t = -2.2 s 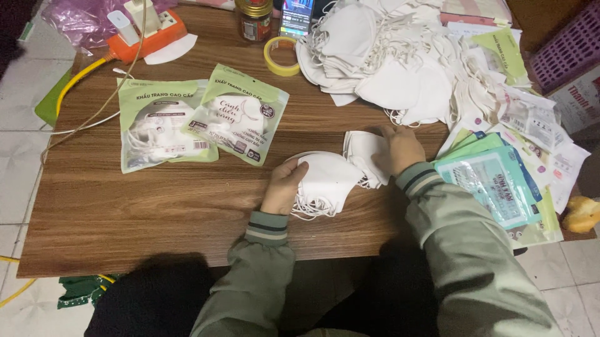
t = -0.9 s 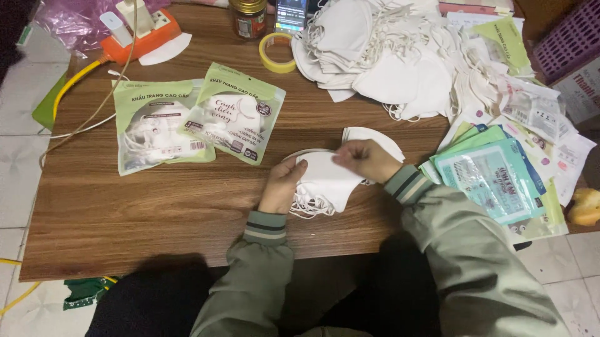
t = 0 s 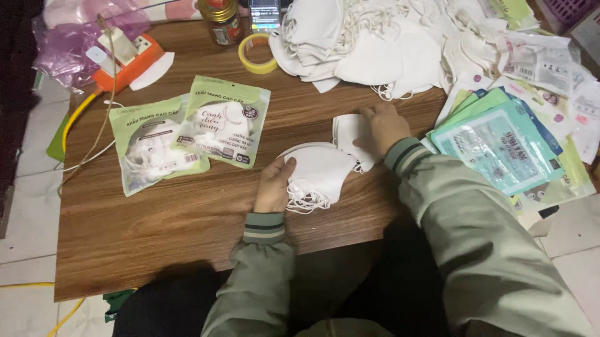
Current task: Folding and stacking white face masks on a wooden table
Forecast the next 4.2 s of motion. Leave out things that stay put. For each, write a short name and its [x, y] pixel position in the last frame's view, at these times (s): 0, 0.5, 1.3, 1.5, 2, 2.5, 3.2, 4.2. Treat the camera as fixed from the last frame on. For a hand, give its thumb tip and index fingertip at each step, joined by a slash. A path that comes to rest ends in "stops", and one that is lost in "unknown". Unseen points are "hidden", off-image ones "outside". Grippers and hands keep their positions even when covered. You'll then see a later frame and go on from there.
white face mask: [354, 138] [363, 145] [327, 168] [323, 171] [322, 160] [321, 175] [325, 174] hidden
white face mask: hidden hidden [374, 127] [374, 127] [374, 127] [374, 127] [357, 137] [318, 168]
left hand: [294, 159]/[297, 153] [295, 159]/[299, 153] [296, 156]/[304, 153] [295, 155]/[304, 153] [294, 156]/[302, 154] [308, 163]/[307, 148] [306, 166]/[307, 156] [298, 156]/[304, 156]
right hand: [356, 142]/[362, 111] [369, 134]/[367, 125] [328, 144]/[325, 135] [325, 151]/[324, 145] [335, 131]/[332, 124] [323, 152]/[323, 149] [364, 144]/[371, 121] [335, 163]/[327, 159]

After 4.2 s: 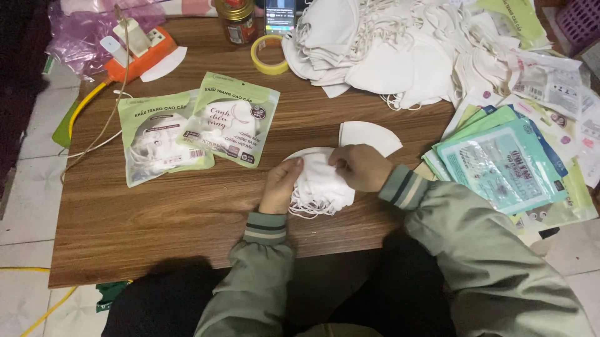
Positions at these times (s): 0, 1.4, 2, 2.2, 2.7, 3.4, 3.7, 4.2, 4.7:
white face mask: [370, 137] [354, 136] [328, 169] [327, 169] [326, 168] [325, 167] hidden hidden hidden
white face mask: hidden hidden [369, 130] [369, 130] [363, 144] [375, 114] [340, 158] [330, 168] [330, 156]
left hand: [302, 160]/[308, 160] [290, 160]/[296, 153] [300, 157]/[306, 150] [295, 158]/[301, 151] stops
right hand: [339, 169]/[330, 164] [369, 122]/[370, 120] [336, 154]/[337, 153] [336, 144]/[335, 144] [367, 151]/[378, 118] [396, 97]/[403, 82] [348, 136]/[349, 119] [335, 149]/[337, 137] [347, 128]/[344, 120]

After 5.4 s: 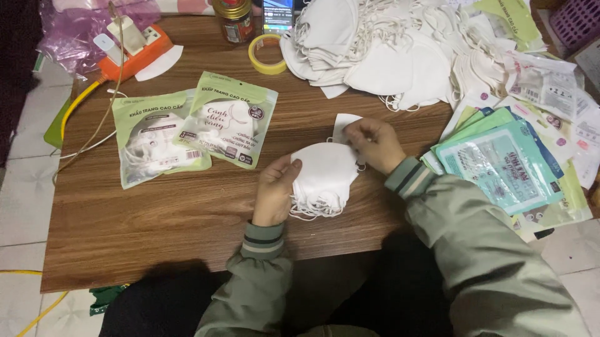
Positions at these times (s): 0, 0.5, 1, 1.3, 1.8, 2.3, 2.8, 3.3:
stack of white face masks: [322, 181] [321, 184] [320, 184] [320, 186] [318, 180] [275, 164] [307, 172] [314, 178]
small white face mask: [347, 128] [351, 139] [353, 126] [323, 167] [318, 169] [314, 166] [310, 164] [315, 171]
bundle of white face masks: hidden hidden hidden hidden hidden [327, 170] [367, 138] [371, 142]
left hand: [299, 160]/[302, 153] [301, 163]/[303, 157] [298, 162]/[300, 157] [296, 160]/[298, 153] [294, 159]/[296, 151] [259, 158]/[256, 133] [283, 164]/[280, 148] [298, 169]/[300, 157]
right hand: [349, 131]/[344, 132] [354, 149]/[367, 125] [365, 134]/[370, 125] [334, 171]/[334, 158] [325, 173]/[327, 159] [299, 216]/[290, 194] [343, 171]/[343, 155] [374, 144]/[382, 106]

